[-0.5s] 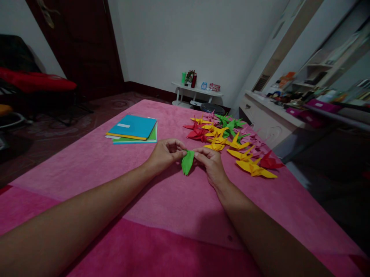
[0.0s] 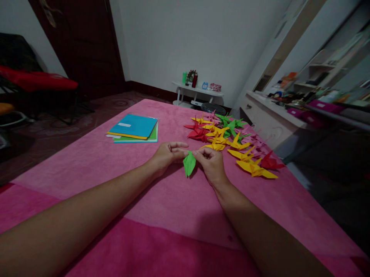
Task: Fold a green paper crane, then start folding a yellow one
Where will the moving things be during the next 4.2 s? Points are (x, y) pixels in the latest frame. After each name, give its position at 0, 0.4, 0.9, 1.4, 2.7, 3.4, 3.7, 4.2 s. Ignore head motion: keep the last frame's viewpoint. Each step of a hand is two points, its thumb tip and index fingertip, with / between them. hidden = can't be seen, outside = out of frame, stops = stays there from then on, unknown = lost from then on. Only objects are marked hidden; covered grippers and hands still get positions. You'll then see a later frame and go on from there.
green paper crane: (189, 164) (189, 163) (186, 163) (181, 165) (190, 155) (191, 162) (193, 161) (189, 153)
left hand: (191, 153)/(188, 147) (193, 155)/(191, 152) (191, 151)/(192, 152) (190, 155)/(187, 157) (193, 151)/(190, 149) (193, 151)/(188, 150) (195, 156)/(191, 149) (191, 150)/(186, 145)
right hand: (193, 152)/(195, 158) (195, 153)/(198, 160) (192, 154)/(195, 157) (187, 158)/(191, 162) (196, 151)/(197, 153) (194, 149)/(197, 162) (196, 148)/(198, 160) (188, 153)/(189, 161)

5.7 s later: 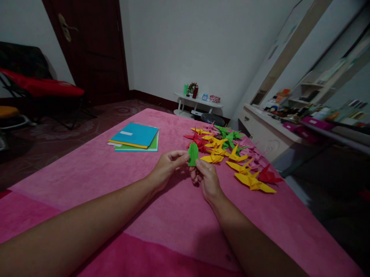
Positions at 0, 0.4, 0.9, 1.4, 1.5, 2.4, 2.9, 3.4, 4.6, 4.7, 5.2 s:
green paper crane: (193, 155) (193, 154) (192, 155) (193, 158) (192, 159) (193, 157) (191, 160) (189, 163) (193, 169) (194, 168) (190, 160)
left hand: (189, 154)/(193, 160) (190, 157)/(195, 164) (192, 162)/(184, 156) (189, 164)/(189, 162) (188, 163)/(189, 163) (190, 162)/(190, 163) (186, 162)/(185, 164) (187, 163)/(184, 167) (189, 169)/(189, 173) (189, 169)/(190, 172) (191, 164)/(187, 155)
right hand: (196, 160)/(191, 169) (196, 158)/(190, 167) (194, 160)/(195, 159) (195, 162)/(200, 162) (197, 163)/(200, 164) (195, 161)/(195, 158) (193, 165)/(195, 158) (200, 165)/(198, 163) (200, 165)/(196, 167) (201, 165)/(196, 166) (192, 164)/(193, 161)

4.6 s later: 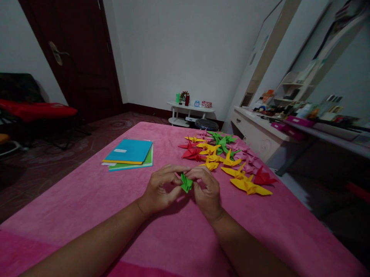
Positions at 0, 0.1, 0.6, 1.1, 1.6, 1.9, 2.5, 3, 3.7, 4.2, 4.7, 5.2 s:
green paper crane: (186, 183) (186, 182) (183, 173) (183, 188) (189, 187) (187, 186) (179, 174) (178, 179) (177, 189) (185, 172) (183, 168) (184, 168)
left hand: (182, 183)/(182, 188) (183, 183)/(183, 187) (184, 177)/(180, 168) (185, 180)/(185, 186) (191, 194)/(186, 199) (191, 194)/(184, 196) (185, 181)/(181, 187) (186, 175)/(179, 189) (180, 168)/(174, 190) (186, 177)/(184, 188) (186, 177)/(182, 161) (186, 178)/(182, 175)
right hand: (193, 178)/(188, 180) (193, 177)/(189, 179) (185, 177)/(186, 174) (183, 177)/(187, 182) (190, 173)/(192, 180) (188, 172)/(190, 177) (179, 179)/(186, 188) (179, 183)/(178, 191) (176, 190)/(169, 197) (186, 173)/(188, 183) (185, 176)/(190, 168) (185, 177)/(188, 172)

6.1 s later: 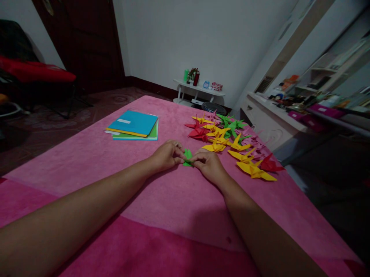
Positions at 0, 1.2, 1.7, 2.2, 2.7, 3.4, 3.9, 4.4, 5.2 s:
green paper crane: (188, 158) (189, 160) (192, 152) (193, 155) (193, 164) (189, 163) (189, 162) (190, 163) (190, 167)
left hand: (183, 161)/(187, 160) (190, 167)/(188, 142) (194, 154)/(188, 144) (197, 159)/(196, 143) (198, 162)/(192, 146) (186, 166)/(186, 153) (186, 167)/(186, 162) (186, 165)/(183, 163) (185, 165)/(188, 168)
right hand: (192, 162)/(188, 164) (189, 167)/(191, 158) (195, 153)/(198, 158) (194, 153)/(190, 150) (195, 160)/(197, 161) (190, 165)/(193, 160) (189, 163)/(195, 158) (191, 163)/(194, 163) (195, 168)/(189, 172)

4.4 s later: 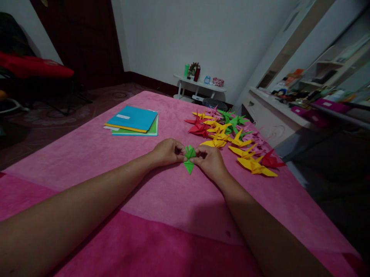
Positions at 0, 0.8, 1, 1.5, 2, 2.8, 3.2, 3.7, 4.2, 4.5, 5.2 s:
green paper crane: (190, 158) (190, 162) (190, 163) (190, 161) (189, 158) (191, 149) (191, 152) (191, 153) (198, 146) stops
left hand: (186, 160)/(184, 159) (185, 160)/(188, 163) (185, 161)/(189, 164) (186, 161)/(188, 165) (191, 165)/(191, 144) (194, 153)/(189, 151) (193, 153)/(187, 155) (195, 151)/(191, 146) (193, 147)/(190, 147) (191, 143)/(187, 147) (194, 148)/(188, 143)
right hand: (191, 159)/(194, 158) (195, 163)/(189, 168) (195, 163)/(190, 168) (194, 162)/(193, 168) (190, 166)/(194, 161) (189, 155)/(191, 149) (190, 154)/(192, 158) (193, 151)/(193, 159) (192, 148)/(193, 154) (199, 143)/(194, 152) (199, 143)/(196, 155)

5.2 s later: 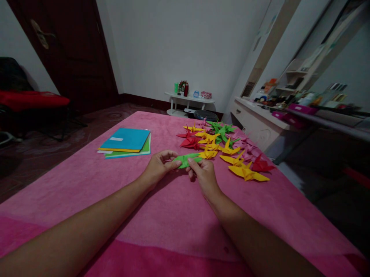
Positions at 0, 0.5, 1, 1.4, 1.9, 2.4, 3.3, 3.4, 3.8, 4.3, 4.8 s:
green paper crane: (186, 161) (179, 164) (167, 178) (166, 175) (171, 176) (183, 163) (172, 157) (173, 158) (178, 160) (181, 164) (181, 165)
left hand: (183, 163)/(179, 158) (183, 166)/(182, 161) (184, 171)/(178, 173) (182, 168)/(175, 171) (185, 170)/(176, 170) (183, 165)/(179, 159) (178, 161)/(180, 159) (178, 162)/(180, 159) (178, 162)/(176, 164) (179, 162)/(174, 170) (179, 161)/(173, 170)
right hand: (188, 158)/(188, 169) (191, 158)/(191, 161) (183, 167)/(183, 168) (186, 169)/(179, 171) (178, 168)/(183, 174) (188, 161)/(190, 168) (191, 158)/(189, 157) (189, 158)/(190, 154) (187, 159)/(193, 155) (185, 162)/(187, 159) (187, 163)/(190, 158)

